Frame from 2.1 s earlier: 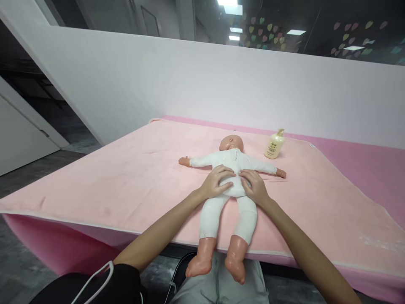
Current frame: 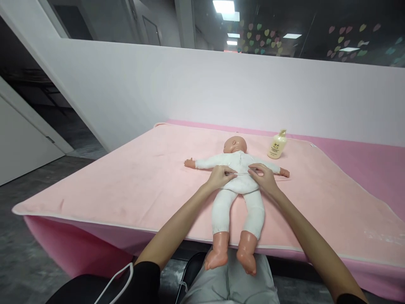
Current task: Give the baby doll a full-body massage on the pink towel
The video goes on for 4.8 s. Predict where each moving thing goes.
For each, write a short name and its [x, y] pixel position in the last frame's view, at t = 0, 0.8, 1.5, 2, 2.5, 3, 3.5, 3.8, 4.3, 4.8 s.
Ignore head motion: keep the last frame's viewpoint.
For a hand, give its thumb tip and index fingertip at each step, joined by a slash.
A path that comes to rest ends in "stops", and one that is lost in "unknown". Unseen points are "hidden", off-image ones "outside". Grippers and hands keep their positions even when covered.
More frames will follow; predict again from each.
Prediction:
left hand: [237, 176]/[239, 175] [229, 158]/[232, 155] [236, 166]/[236, 167] [234, 165]/[236, 166] [234, 159]/[236, 154] [233, 160]/[234, 160] [233, 159]/[233, 158] [225, 159]/[229, 157] [214, 171]/[219, 172] [227, 166]/[225, 165]
right hand: [248, 173]/[246, 169] [245, 171]/[244, 173] [248, 165]/[245, 165] [244, 163]/[242, 164] [244, 163]/[242, 165] [245, 158]/[244, 157] [243, 159]/[243, 161] [249, 161]/[243, 158] [259, 169]/[254, 167] [252, 167]/[250, 176]

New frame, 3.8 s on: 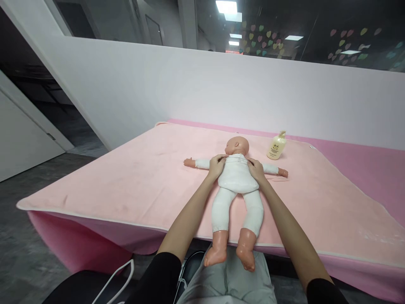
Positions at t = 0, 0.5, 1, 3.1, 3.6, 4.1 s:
baby doll with white cloth body: [237, 178] [237, 178] [237, 177] [208, 286] [216, 288] [222, 290]
left hand: [225, 159]/[230, 157] [214, 170]/[219, 172] [227, 166]/[225, 165] [205, 289]/[224, 294] unknown
right hand: [248, 162]/[243, 158] [258, 169]/[253, 168] [252, 167]/[250, 176] unknown

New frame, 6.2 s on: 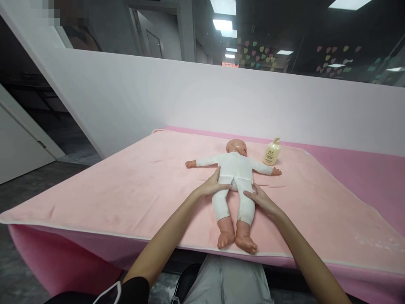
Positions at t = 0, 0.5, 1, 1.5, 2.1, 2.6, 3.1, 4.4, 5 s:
baby doll with white cloth body: [235, 177] [237, 177] [237, 177] [236, 176] [237, 180] [239, 186] [237, 186] stops
right hand: [246, 189]/[244, 179] [242, 191]/[243, 179] [248, 185]/[248, 183] [259, 177]/[254, 184] [252, 189]/[252, 194] unknown

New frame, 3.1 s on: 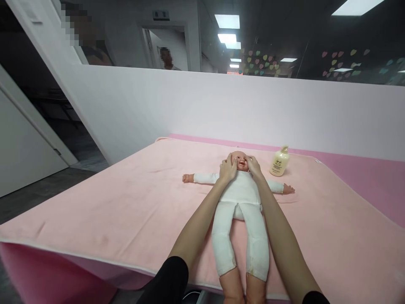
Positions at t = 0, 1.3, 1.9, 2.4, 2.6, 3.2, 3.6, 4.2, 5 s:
right hand: [246, 156]/[245, 158] [241, 155]/[240, 151] stops

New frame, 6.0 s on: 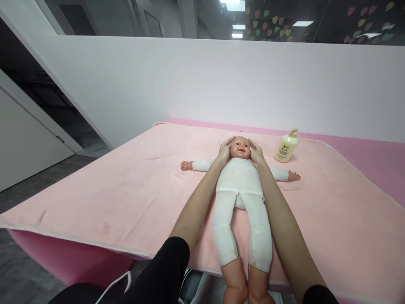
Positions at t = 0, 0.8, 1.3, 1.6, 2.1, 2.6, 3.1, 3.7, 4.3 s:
left hand: [233, 145]/[236, 137] [241, 155]/[233, 139] [238, 155]/[235, 140] [235, 155]/[236, 142] [238, 155]/[235, 137] [239, 156]/[234, 139] [235, 154]/[236, 143] [241, 156]/[235, 144] [235, 156]/[237, 143]
right hand: [247, 147]/[247, 139] [242, 155]/[245, 141] [243, 156]/[247, 142] [247, 155]/[248, 143] [241, 154]/[249, 140] [242, 154]/[247, 140] [247, 154]/[248, 142] [241, 157]/[246, 142] [246, 157]/[248, 142]

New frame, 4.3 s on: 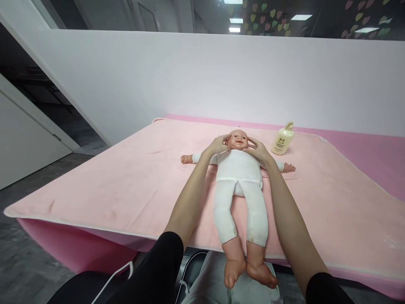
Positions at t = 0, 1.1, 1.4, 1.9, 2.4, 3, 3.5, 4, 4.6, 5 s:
left hand: [232, 149]/[235, 136] [240, 148]/[235, 139] [237, 147]/[234, 136] [235, 146]/[234, 137] [226, 140]/[230, 135] [240, 151]/[245, 149] [235, 163]/[240, 162] [232, 164]/[234, 157] stops
right hand: [243, 149]/[245, 136] [239, 150]/[244, 136] [239, 150]/[244, 136] [242, 149]/[245, 136] [250, 141]/[248, 134] [250, 148]/[244, 148] [249, 165]/[244, 166] [249, 166]/[244, 166] [255, 166]/[254, 165] [256, 168]/[254, 166]

